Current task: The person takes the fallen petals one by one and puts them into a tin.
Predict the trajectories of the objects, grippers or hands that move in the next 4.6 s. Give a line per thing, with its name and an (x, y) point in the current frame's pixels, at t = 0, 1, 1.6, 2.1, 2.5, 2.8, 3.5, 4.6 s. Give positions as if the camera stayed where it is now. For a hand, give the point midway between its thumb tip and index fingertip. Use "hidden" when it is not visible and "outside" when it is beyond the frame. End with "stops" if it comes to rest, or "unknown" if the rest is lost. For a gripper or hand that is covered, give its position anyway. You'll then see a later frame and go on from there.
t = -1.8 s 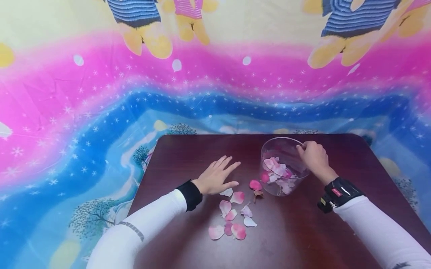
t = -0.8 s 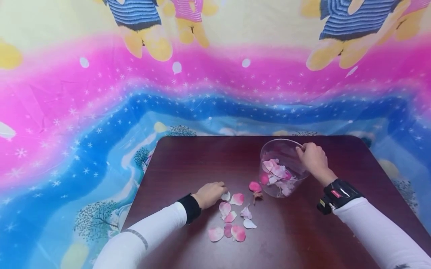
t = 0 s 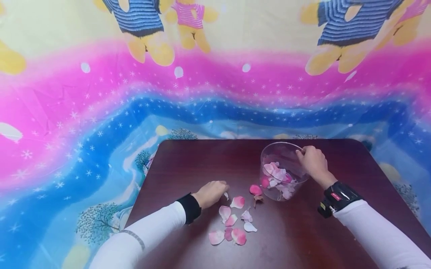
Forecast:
white petal: (226, 195) (271, 182) (285, 167) hidden hidden hidden hidden hidden
left hand: (227, 196) (270, 179) (285, 165) (289, 171) (278, 173) (268, 173) (245, 194) (223, 214)

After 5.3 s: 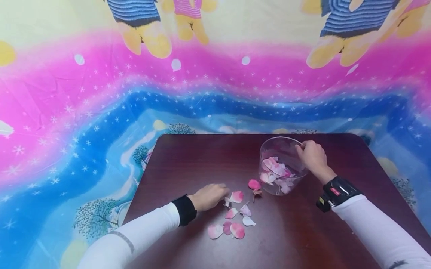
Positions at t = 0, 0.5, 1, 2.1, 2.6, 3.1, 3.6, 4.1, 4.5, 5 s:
pale pink petal: (228, 202) (246, 178) (269, 159) hidden hidden hidden hidden hidden hidden hidden
left hand: (226, 199) (244, 178) (266, 157) (290, 171) (277, 173) (259, 181) (245, 205) (229, 232) (220, 238) (216, 239)

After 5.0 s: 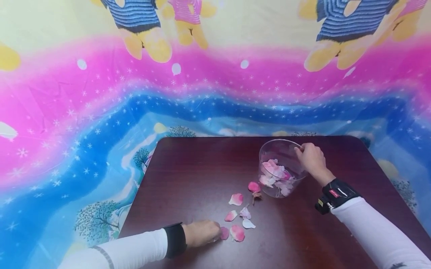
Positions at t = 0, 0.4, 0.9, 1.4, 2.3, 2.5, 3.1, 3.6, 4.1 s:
small mauve petal: (224, 233) (224, 228) (240, 202) (257, 174) (288, 159) hidden hidden hidden hidden
left hand: (215, 241) (218, 231) (235, 207) (253, 179) (284, 162) (288, 167) (279, 173) unknown

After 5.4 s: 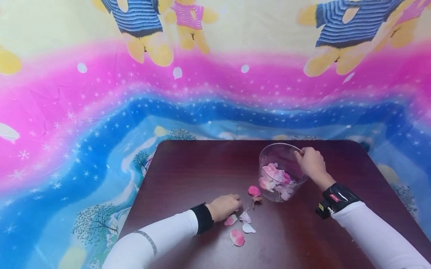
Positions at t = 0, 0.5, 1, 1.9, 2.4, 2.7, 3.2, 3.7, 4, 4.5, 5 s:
pink petal with white tip: (238, 207) (237, 206) (248, 185) hidden hidden hidden hidden hidden hidden hidden hidden
narrow pink and cream petal: (231, 220) (231, 220) (231, 220) (231, 220) (231, 220) (231, 220) (231, 220) (231, 220) (232, 218) (233, 221) (239, 213)
left hand: (239, 212) (236, 208) (250, 185) (286, 164) (280, 169) (262, 167) (248, 185) (235, 211) (233, 221) (234, 224) (239, 213)

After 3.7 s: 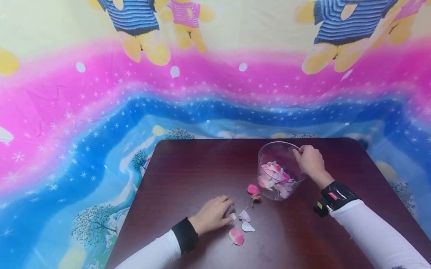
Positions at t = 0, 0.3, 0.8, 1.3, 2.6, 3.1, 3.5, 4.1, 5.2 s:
narrow pink and cream petal: (232, 217) (231, 219) (232, 222) (238, 214) hidden (280, 155) hidden hidden hidden
left hand: (234, 211) (232, 221) (233, 224) (237, 213) (267, 165) (278, 157) (287, 165) (264, 160) (255, 196)

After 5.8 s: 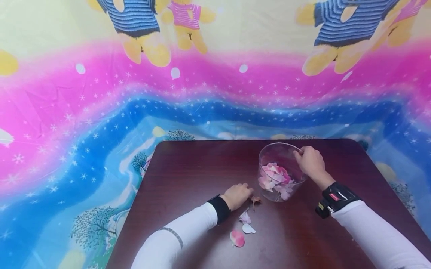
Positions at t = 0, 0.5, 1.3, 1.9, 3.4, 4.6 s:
deep pink petal: hidden hidden (258, 153) (280, 160) (282, 184) (282, 184)
left hand: (249, 196) (243, 187) (259, 156) (281, 162) (263, 179) (257, 210)

